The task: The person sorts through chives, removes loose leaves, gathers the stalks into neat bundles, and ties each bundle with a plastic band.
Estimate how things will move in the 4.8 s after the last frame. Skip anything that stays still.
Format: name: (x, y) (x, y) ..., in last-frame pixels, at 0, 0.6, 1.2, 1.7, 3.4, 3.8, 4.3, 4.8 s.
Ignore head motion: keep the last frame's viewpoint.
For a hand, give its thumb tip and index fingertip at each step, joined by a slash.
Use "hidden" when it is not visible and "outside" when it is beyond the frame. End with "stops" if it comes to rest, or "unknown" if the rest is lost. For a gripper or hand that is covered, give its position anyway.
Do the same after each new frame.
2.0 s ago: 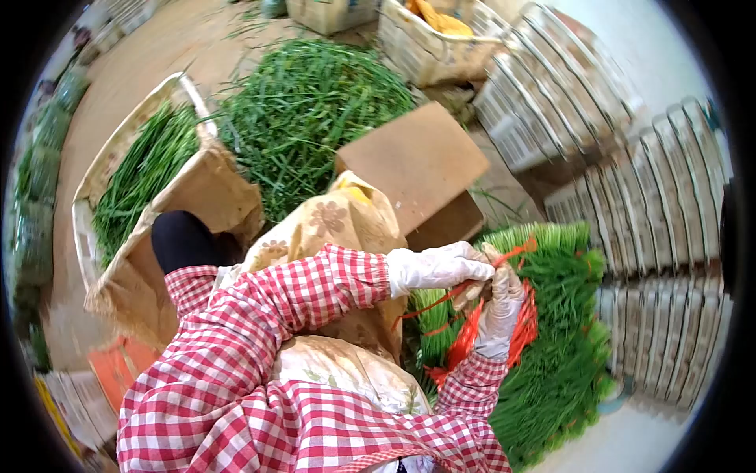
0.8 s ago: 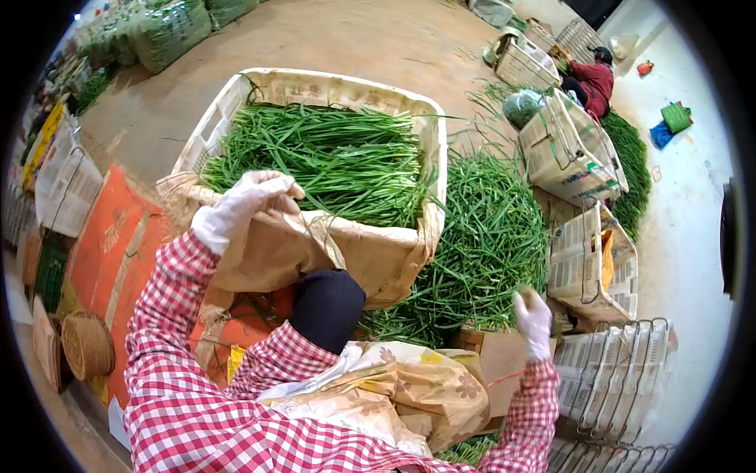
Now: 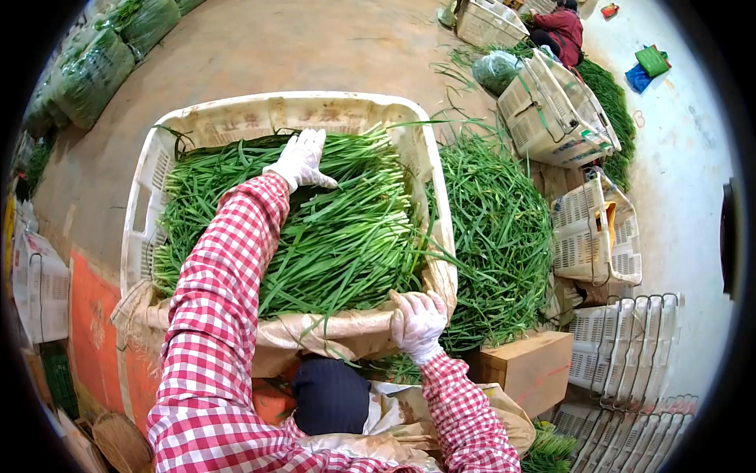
bunch of chives: (325, 151) (328, 171) (332, 198) (334, 187) (287, 155) (280, 165) (58, 352) outside
left hand: (332, 183)/(321, 131) (339, 193)/(348, 147) (347, 204)/(348, 191) (348, 193)/(348, 182) (262, 157)/(288, 153) (287, 224)/(275, 171) (176, 395)/(87, 202) outside/(340, 447)
right hand: (395, 311)/(397, 293) (395, 311)/(396, 291) (395, 312)/(396, 292) (397, 311)/(398, 292) (267, 175)/(333, 95) (254, 155)/(320, 89) unknown

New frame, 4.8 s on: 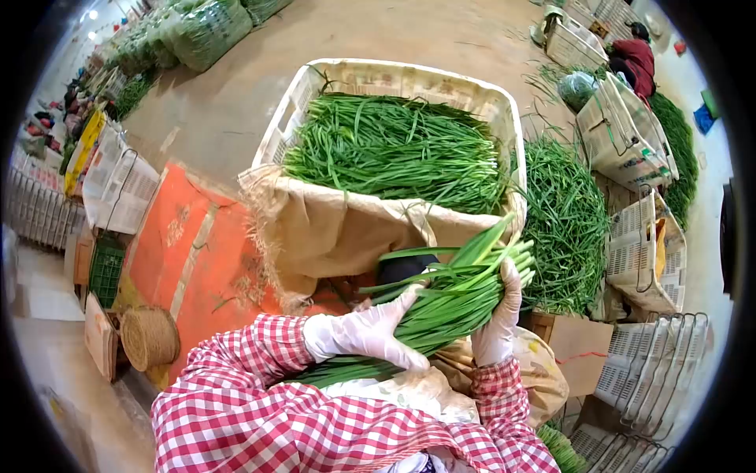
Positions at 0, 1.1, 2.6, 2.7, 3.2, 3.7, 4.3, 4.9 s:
bunch of chives: (435, 310) (414, 347) (410, 330) (412, 338) (418, 339) (422, 341) (436, 346) (445, 364)
left hand: (422, 370)/(423, 281) (385, 381)/(395, 350) (368, 365)/(387, 348) (371, 360)/(393, 348) (369, 368)/(375, 359) (374, 377)/(393, 353) (385, 383)/(400, 354) (401, 405)/(419, 361)
right hand: (510, 263)/(492, 241) (477, 335)/(482, 298) (492, 347)/(490, 326) (502, 339)/(502, 323) (587, 292)/(606, 264) (611, 365)/(612, 353) (649, 364)/(652, 337) (507, 352)/(501, 337)

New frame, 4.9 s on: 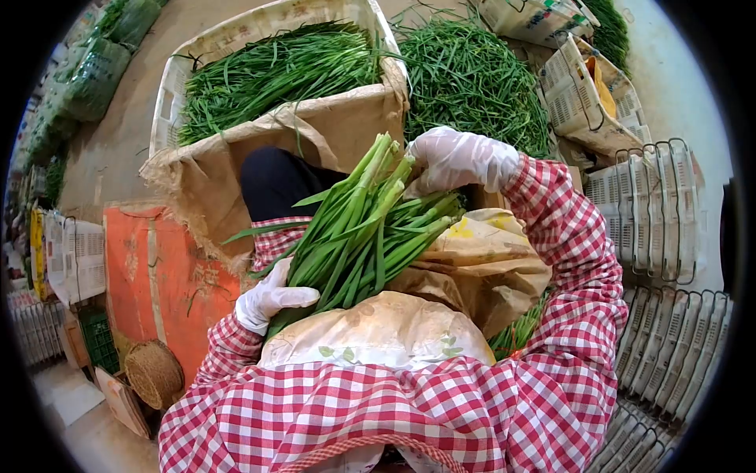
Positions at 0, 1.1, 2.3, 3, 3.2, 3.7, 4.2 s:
bunch of chives: (352, 240) (349, 236) (379, 242) (358, 240) (345, 236) (411, 202) (383, 220)
left hand: (312, 301)/(327, 249) (330, 278)/(334, 238) (350, 300)/(341, 242) (330, 282)/(340, 248) (315, 270)/(325, 245) (387, 279)/(396, 203) (173, 156)/(236, 127)
right hand: (417, 199)/(405, 187) (391, 213)/(395, 202) (444, 111)/(439, 94) (497, 90)/(505, 78) (459, 180)/(454, 189) (401, 219)/(385, 195) (393, 208)/(370, 205)

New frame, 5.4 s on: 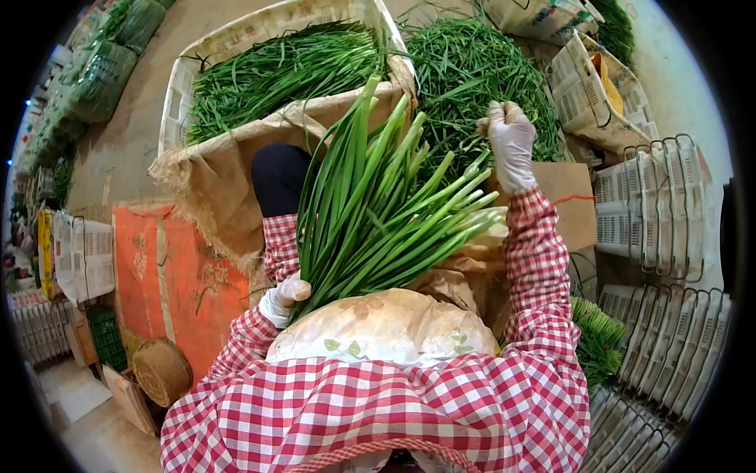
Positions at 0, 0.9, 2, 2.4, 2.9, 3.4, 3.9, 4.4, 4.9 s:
bunch of chives: (369, 219) (365, 204) (392, 211) (395, 224) (365, 215) (359, 200) (358, 208) (358, 218) (338, 198)
left hand: (299, 290)/(342, 264) (313, 265)/(340, 252) (355, 281)/(359, 249) (356, 278)/(368, 249) (323, 264)/(328, 252) (334, 253)/(342, 243) (315, 241)/(335, 238) (301, 243)/(322, 227) (305, 222)/(318, 217)
right hand: (491, 103)/(487, 113) (450, 108)/(442, 101) (464, 49)/(474, 43) (385, 155)/(390, 136) (507, 71)/(509, 61) (371, 214)/(397, 219) (530, 87)/(524, 86) (526, 85)/(511, 88) (372, 233)/(374, 210)

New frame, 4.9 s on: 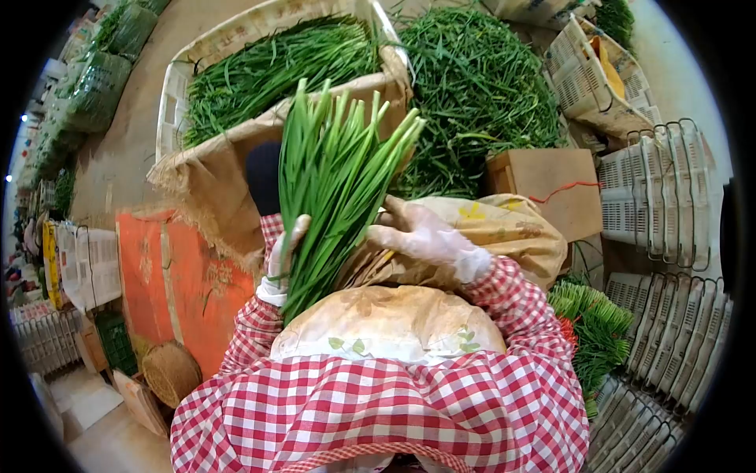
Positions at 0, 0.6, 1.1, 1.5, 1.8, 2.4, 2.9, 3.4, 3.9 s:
bunch of chives: (333, 195) (480, 112) (409, 159) (378, 159) (391, 150) (393, 110) (641, 35) (614, 221) (584, 207)
left hand: (300, 221)/(313, 215) (432, 285)/(479, 218) (320, 105)/(377, 94) (306, 102)/(374, 64) (349, 93)/(407, 49) (392, 52)/(399, 43) unknown
right hand: (365, 231)/(369, 205) (487, 86)/(441, 99) (436, 208)/(406, 182) (421, 192)/(392, 183) outside (353, 172)/(412, 79) unknown

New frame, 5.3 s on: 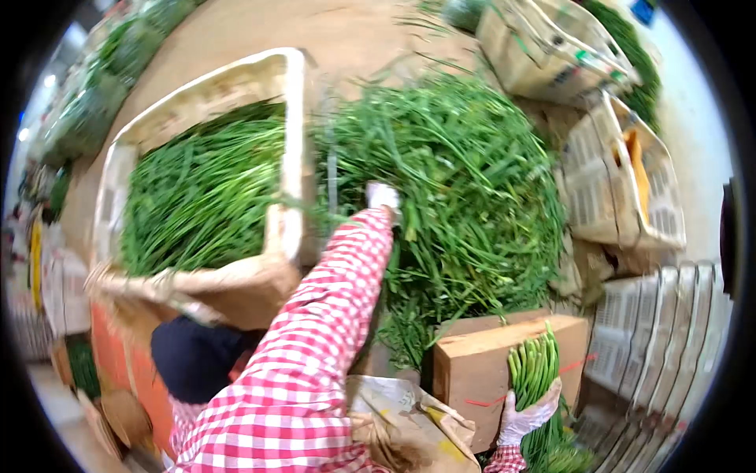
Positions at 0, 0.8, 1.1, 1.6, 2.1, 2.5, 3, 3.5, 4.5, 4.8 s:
bunch of chives: (536, 396) (521, 414) (527, 396) stops
bunch of chives: hidden hidden (251, 193) (251, 193) (251, 193) (241, 205) (227, 227) (215, 211) (210, 177) (209, 170)
left hand: (389, 203)/(382, 195) (236, 169)/(263, 155) (228, 238)/(226, 154) (242, 211)/(250, 145) (247, 214)/(253, 163) (230, 239)/(242, 184) (240, 262)/(237, 197) (214, 235)/(230, 181) (210, 199)/(228, 178) (204, 201)/(222, 177)
right hand: (513, 394)/(559, 382) (516, 402)/(554, 375) (326, 386)/(344, 344) (311, 404)/(329, 381) (301, 394)/(322, 375) (248, 317)/(256, 268) (263, 232)/(250, 153) (265, 240)/(273, 179) (234, 203)/(244, 192) (247, 213)/(263, 210)

